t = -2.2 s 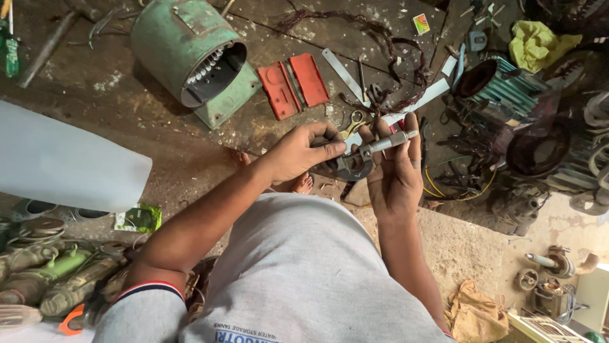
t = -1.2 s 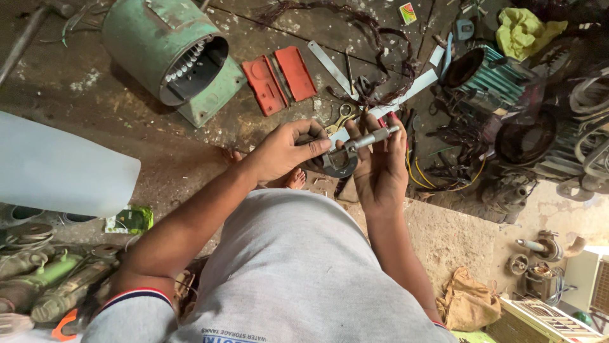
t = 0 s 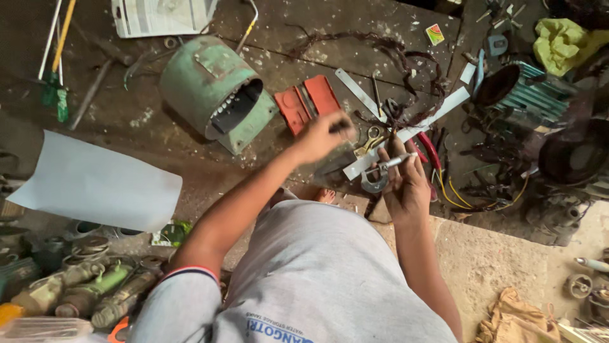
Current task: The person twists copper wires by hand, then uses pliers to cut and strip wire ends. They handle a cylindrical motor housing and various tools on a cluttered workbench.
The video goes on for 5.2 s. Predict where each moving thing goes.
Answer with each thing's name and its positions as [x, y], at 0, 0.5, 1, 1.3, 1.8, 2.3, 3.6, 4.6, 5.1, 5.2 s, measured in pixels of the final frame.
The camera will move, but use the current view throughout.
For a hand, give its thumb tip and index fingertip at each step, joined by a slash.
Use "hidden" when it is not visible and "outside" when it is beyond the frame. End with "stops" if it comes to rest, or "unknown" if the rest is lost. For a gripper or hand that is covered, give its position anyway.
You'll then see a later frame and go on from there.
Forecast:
metal micrometer: [383, 169] [380, 194] [390, 204] [394, 182] [380, 166] [391, 172] [379, 175] [375, 175] [390, 169] [403, 167]
short thin copper wire piece: hidden hidden hidden hidden [368, 151] [356, 155] [361, 172] [358, 172] hidden hidden
left hand: [354, 132]/[350, 130] [302, 27]/[310, 14] [310, 1]/outside [339, 90]/[339, 89] [358, 161]/[354, 154] [354, 161]/[348, 155] [360, 168]/[351, 165] [354, 167]/[347, 166] [353, 135]/[351, 132] [342, 118]/[336, 112]
right hand: [415, 156]/[410, 139] [412, 186]/[406, 175] [418, 194]/[416, 182] [406, 171]/[408, 153] [364, 164]/[371, 141] [408, 158]/[397, 140] [438, 166]/[419, 148] [428, 165]/[415, 155] [435, 160]/[425, 140] [448, 158]/[439, 139]

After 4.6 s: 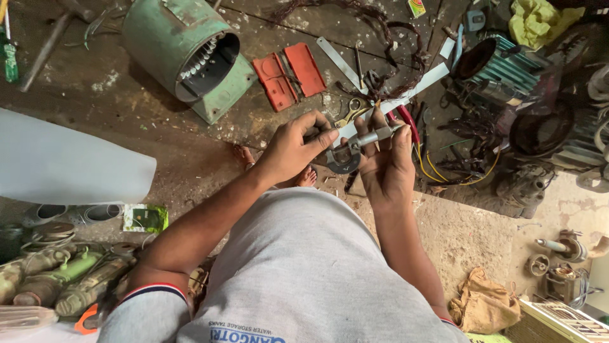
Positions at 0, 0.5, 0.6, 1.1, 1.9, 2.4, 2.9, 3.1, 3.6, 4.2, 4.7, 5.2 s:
metal micrometer: [355, 145] [370, 142] [383, 140] [386, 163] [396, 159] [347, 118] [286, 88] [284, 78] [281, 70] stops
left hand: [334, 134]/[327, 134] [333, 102]/[331, 100] [322, 88]/[317, 81] [288, 82]/[283, 70] [337, 109]/[335, 91] [341, 135]/[335, 115] [279, 73]/[283, 75] [275, 49]/[274, 49] [286, 88]/[282, 43] [224, 146]/[220, 141] [183, 110]/[184, 104] [155, 69]/[156, 59]
right hand: [407, 133]/[394, 123] [414, 131]/[404, 113] [426, 130]/[418, 112] [419, 156]/[412, 139] [432, 154]/[424, 138] [367, 117]/[372, 95] [390, 157]/[383, 148] [391, 164]/[386, 156] [382, 174]/[393, 154] [343, 173]/[340, 160] [327, 221]/[325, 209] [327, 237]/[339, 215]

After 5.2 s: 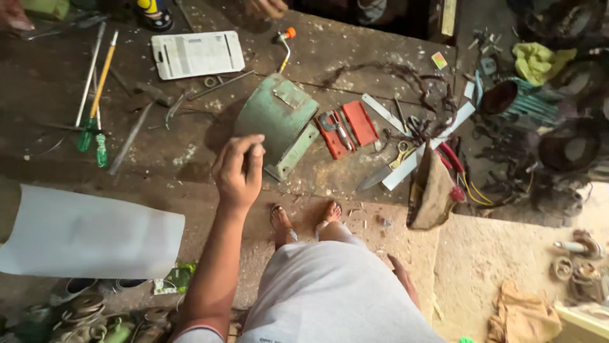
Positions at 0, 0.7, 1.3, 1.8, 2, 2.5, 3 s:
black smartphone: hidden hidden hidden [408, 287] [448, 251] [478, 164] [487, 172]
left hand: [257, 146]/[258, 137] [318, 84]/[318, 74] [361, 169]/[363, 151] [345, 154]/[351, 134] [345, 155]/[346, 137] [340, 150]/[330, 136] [339, 151]/[330, 137]
right hand: [384, 272]/[391, 249] [379, 278]/[379, 266] [381, 266]/[371, 268] [415, 279]/[403, 281] [479, 254]/[446, 242] [503, 170]/[468, 154] [513, 177]/[480, 159]

